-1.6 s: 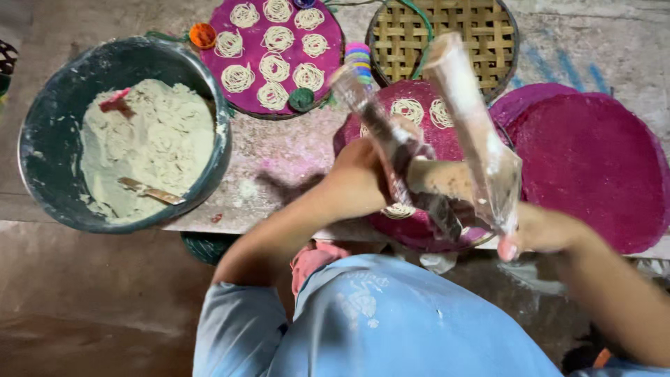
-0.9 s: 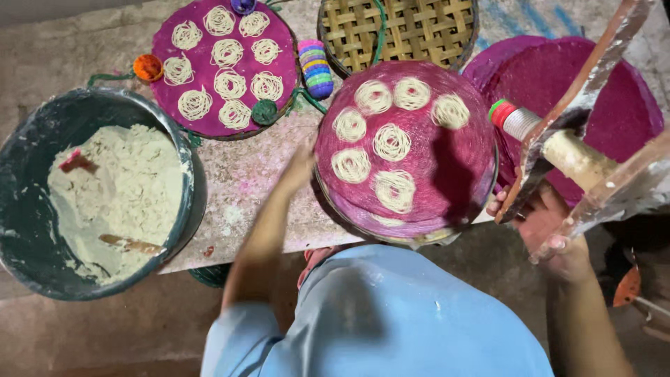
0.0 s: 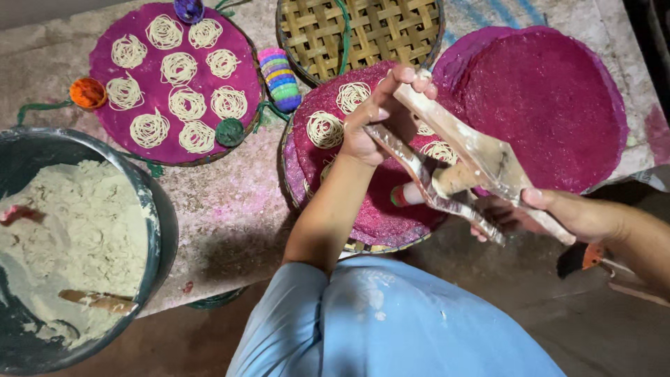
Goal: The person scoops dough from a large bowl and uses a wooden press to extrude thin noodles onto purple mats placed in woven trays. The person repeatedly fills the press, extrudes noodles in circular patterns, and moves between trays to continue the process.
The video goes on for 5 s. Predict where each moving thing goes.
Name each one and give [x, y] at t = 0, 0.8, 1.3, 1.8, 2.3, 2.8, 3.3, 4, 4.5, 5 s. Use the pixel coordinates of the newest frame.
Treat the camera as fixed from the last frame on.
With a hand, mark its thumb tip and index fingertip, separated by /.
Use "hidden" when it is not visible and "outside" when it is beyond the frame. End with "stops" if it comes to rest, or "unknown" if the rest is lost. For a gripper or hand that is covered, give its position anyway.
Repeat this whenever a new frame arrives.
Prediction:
wooden noodle press: [461, 173] [435, 145] [439, 137] [441, 130] [422, 205] [413, 188] [413, 177] [411, 156] [463, 197] [466, 179]
left hand: [380, 111]/[407, 84] [345, 72]/[365, 67] [354, 58]/[385, 46] [379, 161]/[369, 128] [315, 154]/[359, 119] [310, 138]/[331, 135] [311, 130]/[333, 125] [349, 200]/[349, 167] [361, 122]/[402, 115] [383, 117]/[395, 126]
right hand: [524, 189]/[472, 204] [478, 166]/[468, 201] [485, 157]/[473, 192] [484, 160]/[461, 170] [482, 206]/[448, 232] [463, 189]/[462, 221] [461, 179]/[470, 207] [458, 170]/[447, 188] [509, 198]/[488, 234] [502, 190]/[507, 222]

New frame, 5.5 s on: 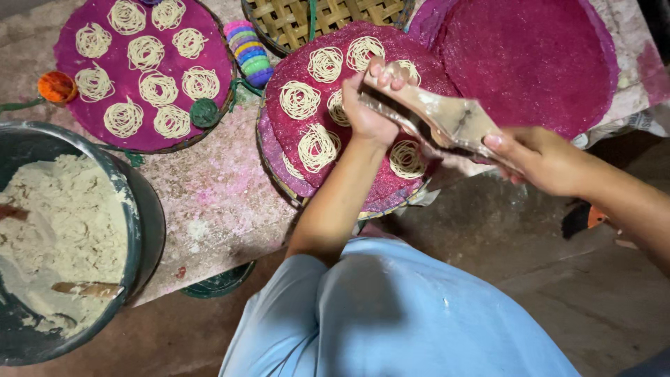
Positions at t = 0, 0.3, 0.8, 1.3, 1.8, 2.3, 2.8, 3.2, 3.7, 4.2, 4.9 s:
wooden noodle press: [445, 126] [443, 113] [496, 99] [517, 67] stops
woven tray with mat of noodle nests: [356, 120] [356, 120] [356, 120] [356, 120] [356, 120] [356, 120] [356, 120] [356, 120] [356, 120] [338, 89] [110, 50]
round woven bamboo tray: [327, 17] [327, 17] [327, 17] [327, 17] [327, 17] [327, 17] outside outside outside stops
left hand: [361, 68]/[374, 77] [371, 64]/[405, 71] [359, 162]/[345, 123] [272, 165]/[266, 151] [276, 120]/[262, 106] [276, 121]/[270, 117] [256, 192]/[245, 174] [275, 188]/[268, 170] [293, 175]/[285, 160] [260, 152]/[253, 135] [168, 134]/[148, 132]
right hand: [489, 137]/[502, 170] [490, 129]/[488, 155] [531, 143]/[500, 150] [518, 99]/[552, 90] [459, 134]/[458, 126] [483, 100]/[487, 88] outside outside [484, 92]/[470, 90] [445, 111]/[438, 89] [197, 47]/[200, 43]

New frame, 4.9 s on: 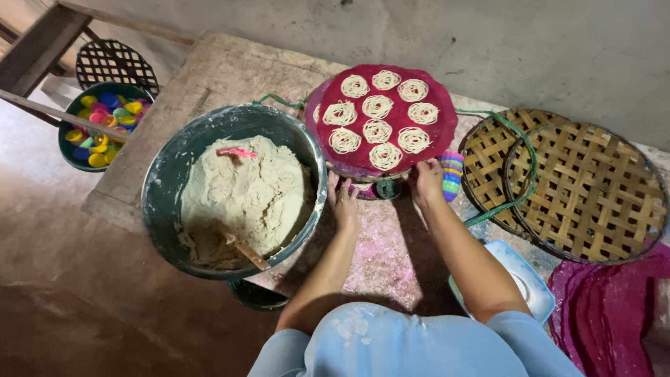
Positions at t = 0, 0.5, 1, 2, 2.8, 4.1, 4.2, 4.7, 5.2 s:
round woven bamboo tray: [586, 193] [586, 193] [586, 193] [586, 193] [586, 193] [586, 193] [586, 193] [585, 188] [623, 209]
small dark purple cup: hidden hidden hidden [420, 164] [369, 170] stops
small pink cup: [452, 156] [452, 156] [452, 156] [435, 154] [331, 92] [484, 177] [482, 184] [466, 188] [466, 188]
left hand: [344, 175]/[329, 162] [339, 184]/[325, 173] [334, 187]/[324, 177] [360, 189]/[347, 180] [370, 251]/[369, 230] [366, 254]/[371, 237] [368, 255]/[373, 240] [391, 241]/[391, 223] [436, 272]/[436, 253]
right hand: [414, 143]/[418, 142] [404, 168]/[410, 158] [434, 178]/[431, 167] [419, 170]/[430, 148] [328, 104]/[326, 76] [472, 176]/[483, 171] [472, 173]/[481, 173] [575, 198]/[611, 215] [631, 277]/[661, 267]

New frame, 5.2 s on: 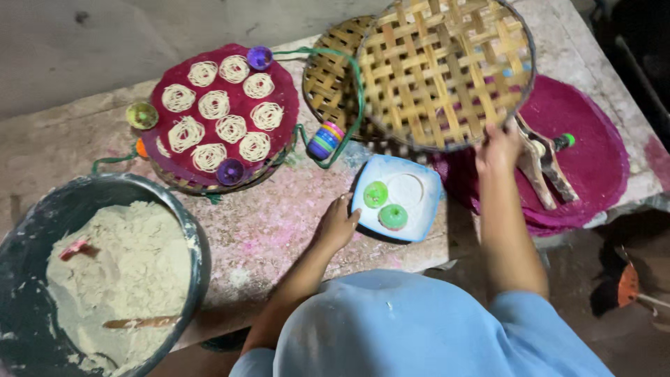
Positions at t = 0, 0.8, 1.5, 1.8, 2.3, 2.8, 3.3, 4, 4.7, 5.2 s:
wooden noodle press: [541, 157] [525, 147] outside outside [605, 185] [396, 206] [367, 204] [376, 191] [376, 168] [357, 160]
round woven bamboo tray: [446, 71] [387, 189] [391, 195] stops
round magenta mesh mat: [555, 147] [555, 147] [528, 137] [539, 128] [400, 176] [402, 183] stops
left hand: [360, 211]/[351, 196] [377, 202]/[385, 182] [527, 175]/[510, 176] [468, 135]/[491, 126] [358, 244]/[370, 235] [298, 172]/[337, 145] [274, 173]/[300, 183] [286, 163]/[309, 172] [343, 221]/[330, 190] [263, 135]/[289, 145]
right hand: [485, 119]/[498, 97] [521, 179]/[557, 157] outside/[649, 284] outside/[648, 269] [583, 224]/[553, 209] [453, 225]/[438, 253] [404, 208]/[422, 229] [411, 191]/[422, 191] [416, 175]/[415, 178] [395, 156]/[402, 163]

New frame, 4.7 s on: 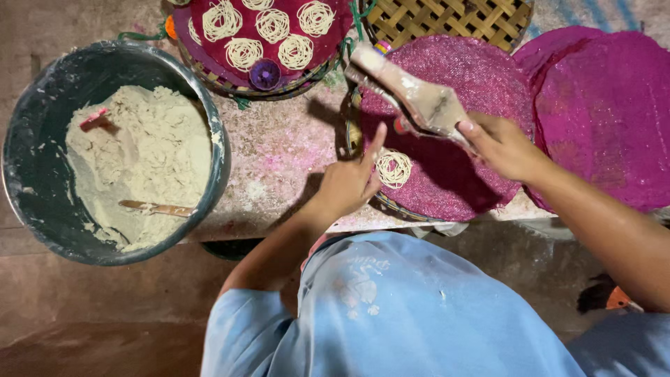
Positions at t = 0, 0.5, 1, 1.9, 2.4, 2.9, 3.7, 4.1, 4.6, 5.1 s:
wooden noodle press: [424, 105] [407, 91] [402, 84] [427, 84] [464, 40] [361, 248] [99, 200] [72, 191] [69, 202] [68, 199]
wooden spatula: [156, 208] [156, 208] [156, 208] [156, 208] [156, 208] [156, 208] [200, 195] [216, 191] [159, 165] [164, 169]
left hand: [370, 159]/[364, 122] [307, 41]/[334, 58] [306, 38]/[331, 57] [374, 91]/[387, 95] [376, 111]/[384, 62] [364, 251]/[385, 212] [97, 243]/[144, 228] [94, 201]/[80, 194] [86, 192]/[48, 188] [77, 187]/[35, 181]
right hand: [465, 124]/[459, 129] [447, 97]/[450, 109] [436, 87]/[443, 100] [466, 95]/[470, 121] [498, 70]/[485, 97] [436, 231]/[410, 169] [113, 55]/[89, 95] [210, 191]/[221, 173] [187, 149]/[168, 145] [186, 162]/[176, 157]

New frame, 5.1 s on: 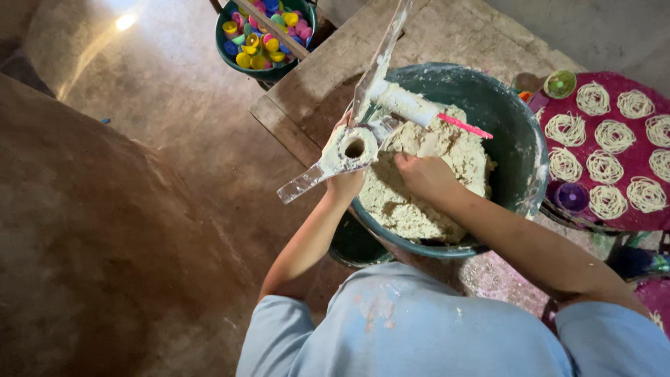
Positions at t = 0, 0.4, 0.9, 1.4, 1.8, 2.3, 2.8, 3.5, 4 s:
wooden noodle press: [356, 138] [354, 127] [404, 161] [397, 129] [411, 126] [417, 136] [415, 178] [399, 160] [397, 139]
wooden spatula: [419, 175] [422, 182] [433, 178] [430, 163] [442, 162] [462, 150] [438, 185] [446, 179] [486, 176]
left hand: [369, 138]/[355, 112] [363, 138]/[354, 117] [418, 186]/[423, 162] [397, 135]/[399, 99] [413, 141]/[415, 99] [399, 135]/[418, 111] [421, 199]/[426, 176] [401, 156]/[413, 140] [405, 154]/[408, 122]
right hand: [412, 174]/[407, 163] [463, 193]/[457, 190] [456, 191]/[450, 176] [447, 195]/[448, 167] [453, 183]/[452, 159] [500, 165]/[483, 152] [469, 195]/[451, 179] [501, 190]/[493, 179] [506, 194]/[496, 177]

